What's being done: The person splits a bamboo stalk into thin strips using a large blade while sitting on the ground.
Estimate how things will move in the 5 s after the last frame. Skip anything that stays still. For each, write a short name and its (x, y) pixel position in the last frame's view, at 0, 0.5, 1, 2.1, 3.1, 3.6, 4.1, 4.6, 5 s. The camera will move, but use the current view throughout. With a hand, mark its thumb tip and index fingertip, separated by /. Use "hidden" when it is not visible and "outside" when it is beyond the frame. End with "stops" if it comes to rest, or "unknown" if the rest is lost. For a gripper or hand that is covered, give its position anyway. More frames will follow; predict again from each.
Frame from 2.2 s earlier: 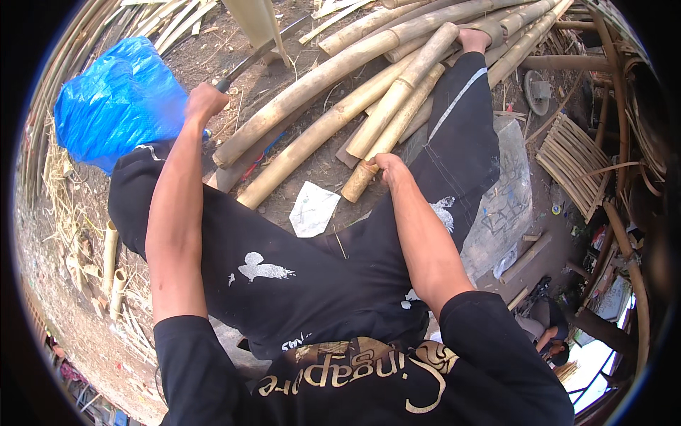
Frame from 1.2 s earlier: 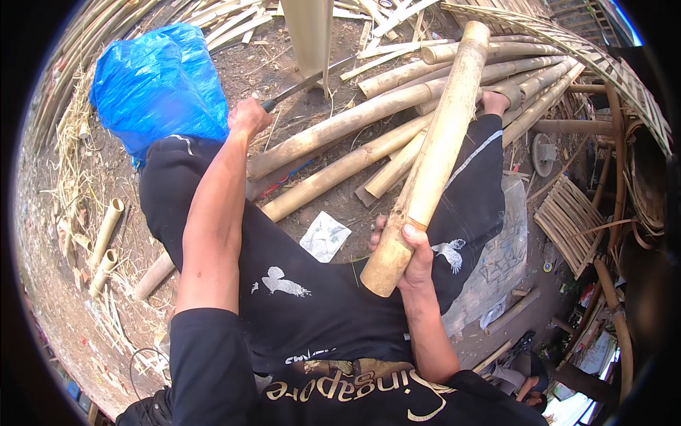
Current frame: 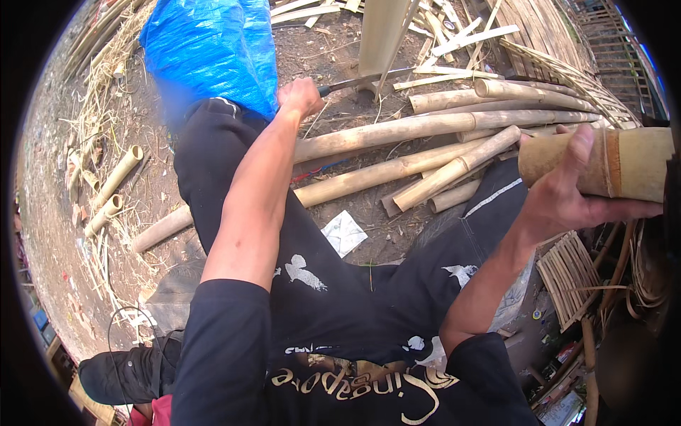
machete with dark handle: (350, 83) (357, 85) (348, 82) (338, 75) (343, 79) (340, 80) stops
short round bamboo club: (623, 163) (457, 103) (406, 113) (412, 131) (402, 127) (559, 81) (418, 135) (588, 115) (420, 114)
wide split bamboo section: (383, 32) (399, 26) (379, 55) (374, 20) (387, 31) (399, 20) (438, 59) (420, 24) (397, 25)
thin bamboo strip: hidden hidden hidden hidden hidden (420, 36) (449, 76) (437, 42) (428, 45)
left hand: (316, 99)/(308, 95) (325, 97)/(319, 96) (322, 95)/(317, 95) (309, 89)/(300, 85) (309, 92)/(303, 93) (308, 90)/(304, 92) (317, 88)/(315, 88) (317, 95)/(313, 92) (308, 99)/(305, 97)
right hand: (560, 135)/(643, 180) (437, 159)/(474, 125) (405, 165)/(442, 135) (398, 173)/(399, 168) (390, 175)/(398, 161) (485, 120)/(509, 113) (402, 168)/(430, 161) (510, 127)/(573, 134) (406, 166)/(435, 133)

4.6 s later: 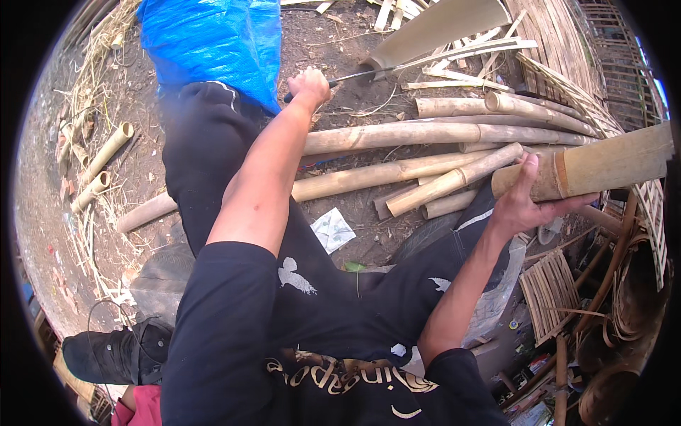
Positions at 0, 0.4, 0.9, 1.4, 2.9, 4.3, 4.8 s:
machete with dark handle: (352, 77) (349, 79) (350, 73) (346, 75) (350, 89) outside (292, 96)
short round bamboo club: (601, 165) (426, 124) (427, 107) (540, 128) (460, 177) (559, 263) (390, 279)
wide split bamboo section: (442, 29) (415, 26) (374, 27) (381, 25) (407, 26) (412, 34) (412, 34)
thin bamboo strip: (458, 52) (446, 52) (397, 37) (409, 36) (404, 152) (315, 111) (315, 111)
left hand: (322, 87)/(319, 82) (313, 89)/(309, 86) (312, 90)/(305, 85) (310, 96)/(305, 92) (321, 111)/(316, 109) (275, 44)/(258, 50) (274, 121)/(259, 126)
right hand: (521, 160)/(581, 178) (407, 176)/(441, 145) (415, 185)/(454, 152) (471, 176)/(533, 157) (445, 234)/(468, 203) (504, 419)/(478, 398) (424, 338)/(396, 324)

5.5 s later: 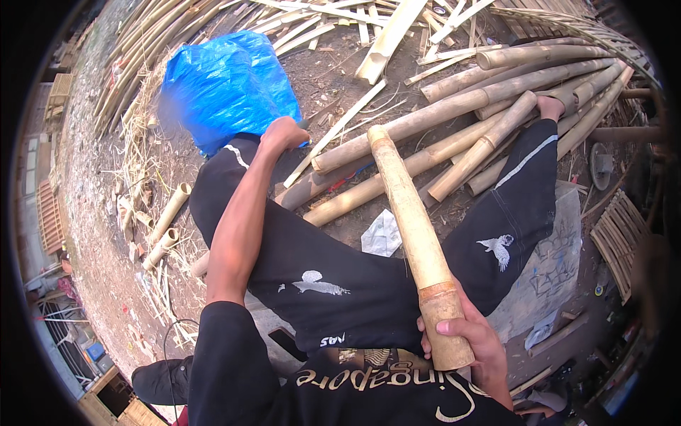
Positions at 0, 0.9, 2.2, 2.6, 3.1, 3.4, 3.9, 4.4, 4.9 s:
machete with dark handle: (317, 115) hidden (315, 51) (324, 5) outside (288, 32) outside outside outside
short round bamboo club: (418, 236) (462, 205) stops
wide split bamboo section: (392, 37) (392, 37) outside outside outside outside outside (384, 1) (386, 7)
thin bamboo strip: (335, 130) (335, 130) (344, 24) (346, 10) (334, 30) (327, 43) stops
left hand: (302, 138)/(290, 145) (304, 96)/(304, 96) (303, 74)/(284, 77) (306, 39)/(291, 42) (307, 37)/(299, 40) (287, 54)/(277, 59) (299, 20)/(284, 43) (286, 12)/(275, 31) (352, 20)/(336, 40)
right hand: (439, 327)/(435, 276) (465, 165)/(458, 124) outside outside outside outside (397, 42)/(400, 35) (380, 49)/(386, 47) (380, 58)/(386, 56)

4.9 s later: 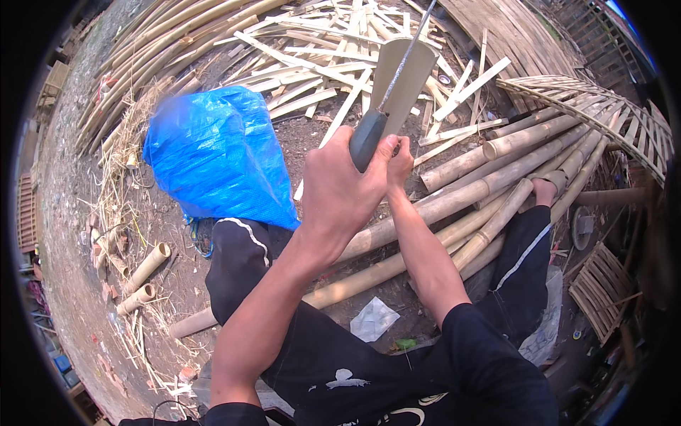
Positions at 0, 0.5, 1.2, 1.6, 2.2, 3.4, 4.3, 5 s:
machete with dark handle: (395, 80) (410, 94) (409, 106) (388, 120) (414, 111) (403, 116) (415, 138) (351, 99)
short round bamboo club: (462, 321) (462, 321) (453, 334) (488, 344) (456, 323) (488, 188) (423, 226) (435, 240)
wide split bamboo section: (401, 83) (422, 101) (416, 121) (399, 146) (415, 153) (404, 149) (424, 149) (373, 129)
left hand: (391, 140)/(366, 160) (411, 148)/(377, 178) (409, 170)/(383, 192) (387, 174)/(358, 201) (388, 190)/(352, 202) (353, 203)/(327, 210) (361, 188)/(334, 193) (293, 187)/(273, 199)
right hand: (387, 143)/(393, 141) (410, 199)/(424, 178) (453, 378)/(470, 337) (498, 361)/(479, 341) (448, 355)/(459, 309) (449, 284)/(491, 242) (411, 271)/(437, 238) (505, 273)/(533, 242)

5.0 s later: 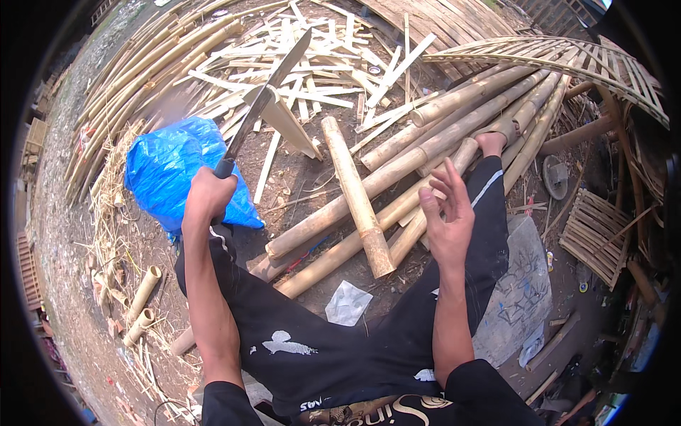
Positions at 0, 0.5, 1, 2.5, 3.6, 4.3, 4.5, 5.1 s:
machete with dark handle: (259, 104) (260, 107) (226, 137) (237, 124) (243, 118) stops
left hand: (228, 179)/(218, 192) (232, 178)/(220, 188) (224, 177)/(209, 190) (230, 175)/(219, 188) (239, 150)/(222, 159) (238, 156)/(223, 162) (238, 157)/(223, 161) (244, 160)/(224, 164)

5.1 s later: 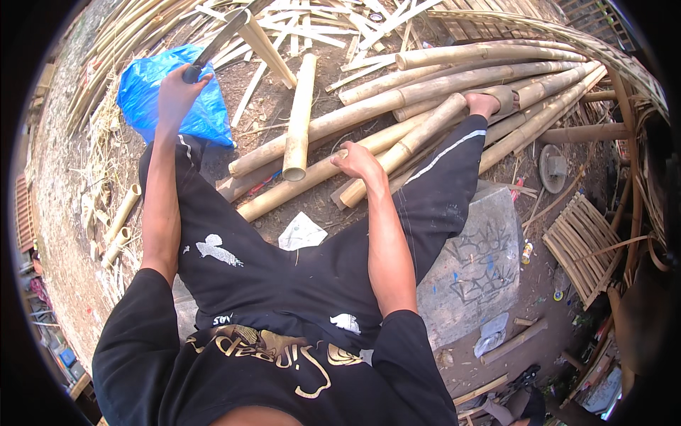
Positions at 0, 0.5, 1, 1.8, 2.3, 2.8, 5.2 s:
machete with dark handle: (220, 39) (217, 41) (219, 44) (221, 44) (221, 44) (222, 44) (253, 29)

